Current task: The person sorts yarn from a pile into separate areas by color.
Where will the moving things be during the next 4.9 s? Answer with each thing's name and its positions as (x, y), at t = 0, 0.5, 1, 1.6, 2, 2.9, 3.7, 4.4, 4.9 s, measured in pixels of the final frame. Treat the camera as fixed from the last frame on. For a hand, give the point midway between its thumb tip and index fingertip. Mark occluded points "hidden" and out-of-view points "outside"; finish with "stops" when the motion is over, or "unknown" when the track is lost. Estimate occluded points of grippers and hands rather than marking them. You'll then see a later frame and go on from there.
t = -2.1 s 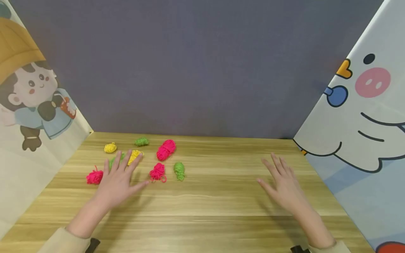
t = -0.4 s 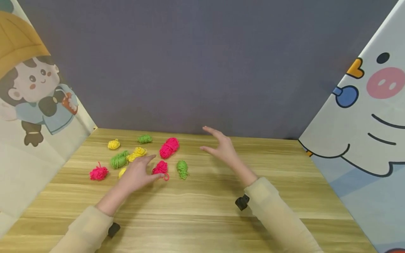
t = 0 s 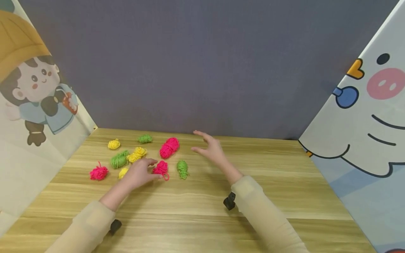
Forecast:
large pink yarn skein: (170, 148) (170, 148) (170, 148) (169, 148) (169, 148) (170, 151) (178, 150) (188, 145) (203, 137)
right hand: (194, 141) (187, 141) (183, 142) (174, 144) (170, 144) (176, 151) (183, 148) (195, 142) (209, 135)

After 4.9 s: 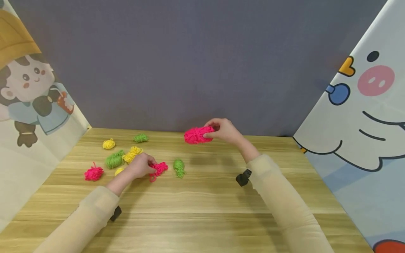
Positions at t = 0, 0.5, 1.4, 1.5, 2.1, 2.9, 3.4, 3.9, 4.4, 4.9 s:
large pink yarn skein: (199, 135) (217, 132) (248, 135) (250, 135) (254, 144) (255, 152) stops
right hand: (205, 133) (225, 130) (257, 133) (259, 135) (263, 143) (263, 153) (264, 156) stops

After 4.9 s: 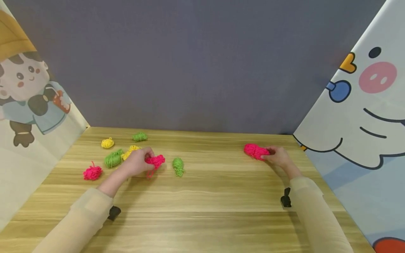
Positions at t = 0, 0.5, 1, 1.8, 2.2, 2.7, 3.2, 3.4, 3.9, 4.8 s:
small pink yarn bundle with loop: (156, 161) (163, 155) (177, 148) (207, 147) (221, 149) (235, 153) (244, 158) (246, 159) (251, 162) (255, 164)
left hand: (153, 164) (161, 158) (177, 151) (207, 149) (222, 150) (235, 154) (243, 159) (245, 160) (251, 163) (253, 163)

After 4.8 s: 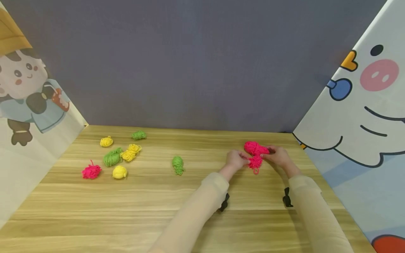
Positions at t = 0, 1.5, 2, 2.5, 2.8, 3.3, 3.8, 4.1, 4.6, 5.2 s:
left hand: (253, 161) (239, 151) (226, 149) (210, 150) (198, 153) (175, 153) (153, 154) (141, 157) (122, 159) (97, 164)
right hand: (265, 152) (265, 148) (259, 153) (258, 158) (257, 160) (256, 164) (258, 165) (259, 165) stops

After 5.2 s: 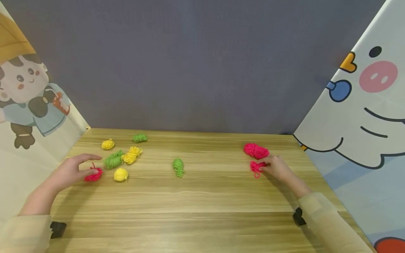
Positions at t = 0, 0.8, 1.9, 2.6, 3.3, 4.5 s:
small pink yarn ball: (93, 174) (93, 175) (94, 175) (97, 167) (108, 152) (139, 133)
left hand: (98, 167) (94, 176) (97, 179) (99, 168) (107, 152) (139, 134)

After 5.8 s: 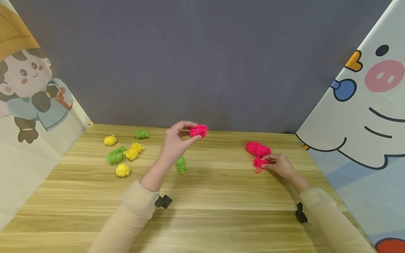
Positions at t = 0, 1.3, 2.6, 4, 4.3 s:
small pink yarn ball: (199, 131) (236, 138) (247, 154) (247, 157) (247, 157)
left hand: (200, 131) (239, 139) (250, 156) (244, 158) (245, 158)

